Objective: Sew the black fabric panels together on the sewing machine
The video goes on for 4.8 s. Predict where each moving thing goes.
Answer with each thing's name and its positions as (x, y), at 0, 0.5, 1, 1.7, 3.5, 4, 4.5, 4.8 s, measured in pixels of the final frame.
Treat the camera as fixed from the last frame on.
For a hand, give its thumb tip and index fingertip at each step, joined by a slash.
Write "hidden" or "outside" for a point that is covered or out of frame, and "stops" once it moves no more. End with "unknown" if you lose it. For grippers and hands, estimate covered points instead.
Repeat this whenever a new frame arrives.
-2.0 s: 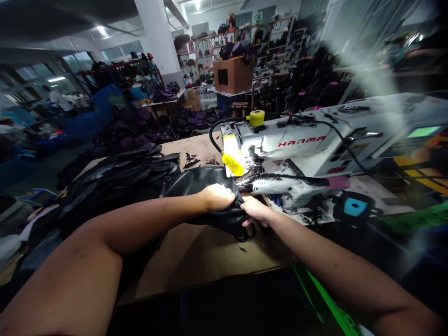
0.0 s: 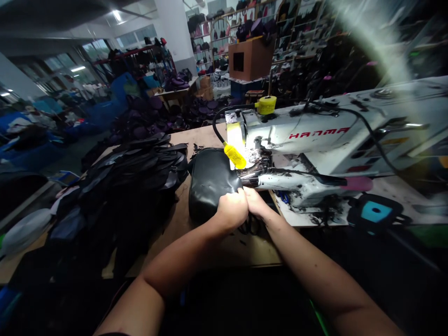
black leather bag shell: (212, 185) (211, 175) (212, 173) (213, 174) (199, 179) (198, 184) (204, 188) (205, 188)
black-handled scissors: (251, 226) (251, 226) (251, 226) (251, 226) (251, 226) (251, 226) (251, 226) (240, 216)
left hand: (241, 200)/(240, 197) (241, 197)/(240, 189) (236, 201)/(237, 193) (233, 206)/(233, 204) (239, 191)/(239, 191) (239, 195)/(240, 194) (201, 160)/(200, 160) (190, 163)/(190, 166)

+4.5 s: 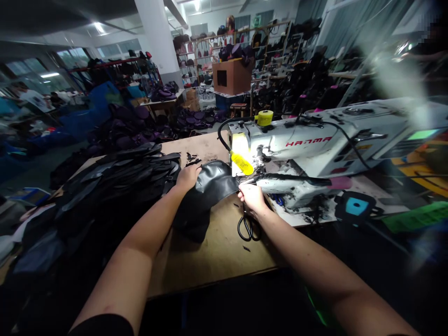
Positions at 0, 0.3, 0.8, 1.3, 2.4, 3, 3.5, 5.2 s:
black leather bag shell: (204, 196) (205, 196) (202, 205) (194, 227) hidden hidden hidden hidden
black-handled scissors: (248, 225) (243, 222) (243, 213) (243, 224) (232, 228) (233, 228) (238, 225) (238, 225)
black leather bag piece with gusset: hidden hidden hidden hidden hidden hidden outside (210, 239)
left hand: (200, 168)/(199, 168) (189, 172)/(189, 175) (183, 183)/(183, 188) (181, 193)/(174, 202) unknown

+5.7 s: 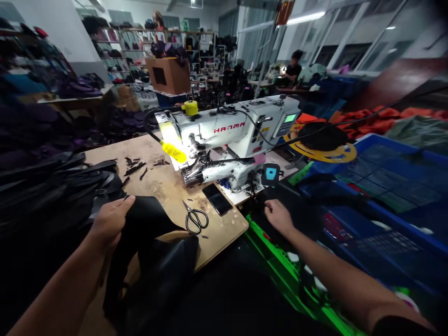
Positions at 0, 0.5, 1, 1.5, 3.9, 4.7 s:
black leather bag piece with gusset: (150, 257) (150, 249) (143, 279) (139, 270) (186, 229) (186, 227)
black fabric panel: (283, 207) (280, 208) (131, 216) (126, 222) (179, 206) (180, 202)
left hand: (139, 198)/(139, 205) (129, 200)/(126, 189) (141, 192)/(141, 208) (121, 198)/(99, 214) unknown
right hand: (266, 207)/(264, 204) (285, 202)/(288, 206) (134, 253)/(112, 245) (143, 220)/(147, 224) (187, 187)/(188, 193) (187, 182)/(188, 187)

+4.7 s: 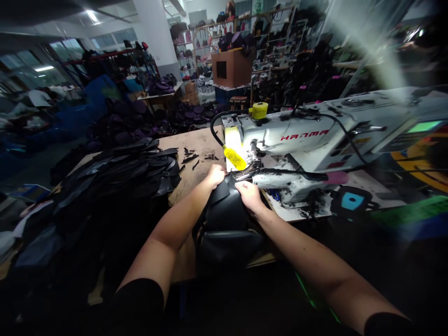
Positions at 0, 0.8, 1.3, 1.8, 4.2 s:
black leather bag piece with gusset: (227, 227) (238, 234) (226, 226) (207, 195) (209, 193)
black fabric panel: (225, 201) (227, 195) (216, 184) (210, 174) hidden
left hand: (229, 172)/(230, 171) (231, 216)/(233, 211) (232, 204)/(233, 200) (235, 185)/(235, 187) (216, 201)/(218, 200)
right hand: (235, 184)/(235, 188) (254, 219)/(254, 225) (247, 204)/(246, 209) (237, 184)/(238, 191) (236, 182)/(236, 187)

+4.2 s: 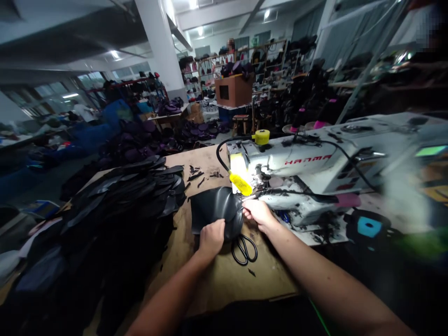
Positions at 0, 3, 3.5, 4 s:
left hand: (223, 222)/(224, 220) (247, 208)/(245, 209) (243, 217)/(241, 219) (246, 214)/(245, 213)

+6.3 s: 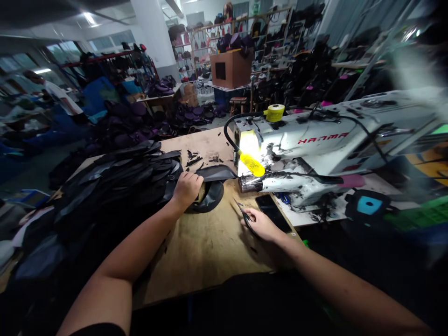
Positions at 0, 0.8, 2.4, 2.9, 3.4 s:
black-handled scissors: (246, 217) (251, 229) stops
black leather bag piece with gusset: (209, 187) (203, 207) stops
long black fabric strip: hidden hidden (146, 203) (152, 200) (123, 183)
left hand: (199, 180)/(200, 184) (223, 229)/(231, 226) (206, 266)/(210, 267) (157, 198)/(155, 195) (97, 184)/(101, 182)
right hand: (243, 220)/(241, 211) (282, 229)/(277, 226) unknown

